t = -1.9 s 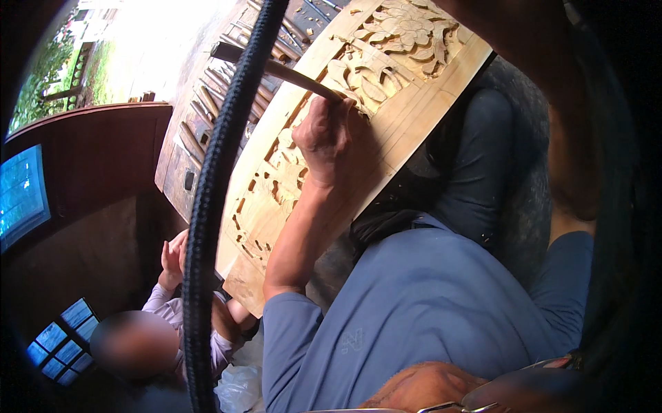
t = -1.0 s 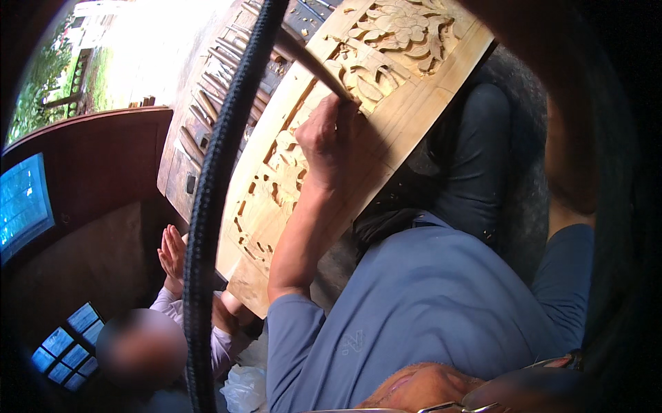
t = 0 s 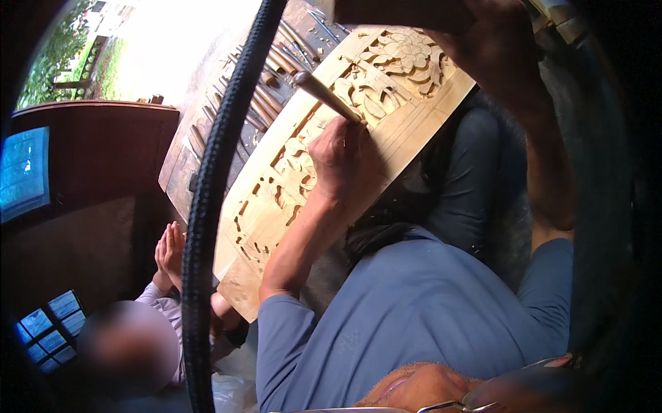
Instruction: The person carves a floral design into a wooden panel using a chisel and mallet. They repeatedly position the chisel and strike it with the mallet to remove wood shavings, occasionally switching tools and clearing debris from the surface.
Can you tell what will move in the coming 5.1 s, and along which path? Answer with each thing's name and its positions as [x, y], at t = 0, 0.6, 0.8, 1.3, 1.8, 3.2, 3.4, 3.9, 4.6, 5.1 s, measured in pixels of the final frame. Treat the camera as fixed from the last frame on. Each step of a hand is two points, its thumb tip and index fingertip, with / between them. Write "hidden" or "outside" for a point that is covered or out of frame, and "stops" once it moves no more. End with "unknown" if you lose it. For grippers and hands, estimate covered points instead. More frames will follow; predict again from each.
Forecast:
wooden-handled chisel: [331, 99] [293, 107] [295, 105] [297, 102] [315, 86] [303, 96] [321, 86] [296, 97] [308, 91] [298, 95]
dark wooden mallet: [393, 10] [377, 10] [370, 10] [355, 11] outside [326, 12] [321, 9] [310, 3] [302, 1] [324, 5]
left hand: [362, 125]/[360, 120] [346, 123]/[344, 122] [347, 124]/[347, 122] [350, 124]/[350, 122] [351, 121]/[352, 117] [346, 126]/[347, 123] [356, 120]/[351, 119] [347, 119]/[347, 122] stops
right hand: [421, 10]/outside [410, 34]/outside [403, 33]/outside [388, 24]/outside outside [374, 12]/outside outside outside outside outside

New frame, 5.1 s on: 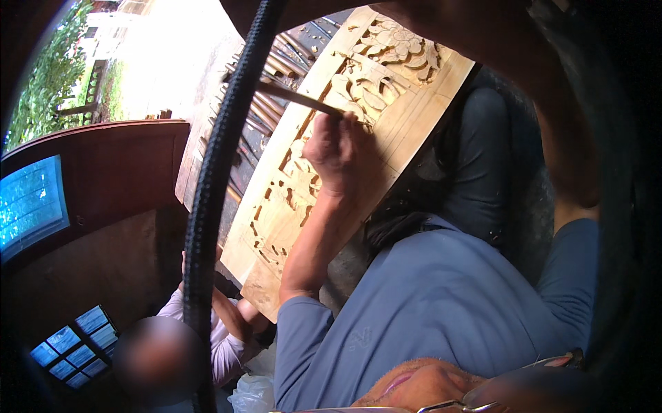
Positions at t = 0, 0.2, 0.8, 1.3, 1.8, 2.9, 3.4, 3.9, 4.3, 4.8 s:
wooden-handled chisel: [296, 97] [296, 99] [303, 95] [345, 69] [286, 106] [301, 100] [307, 96] [326, 92] [350, 85] [282, 121]
dark wooden mallet: [288, 8] [298, 14] [305, 16] [330, 10] [353, 6] [346, 15] hidden hidden hidden [446, 11]
left hand: [352, 115]/[350, 119] [349, 116]/[344, 121] [359, 120]/[353, 120] [368, 114]/[361, 107] [341, 117]/[340, 119] [355, 118]/[353, 117] [355, 118]/[354, 119] [365, 120]/[358, 119] [368, 125]/[367, 121] [333, 121]/[320, 113]
right hand: outside outside outside outside outside [391, 8]/outside unknown

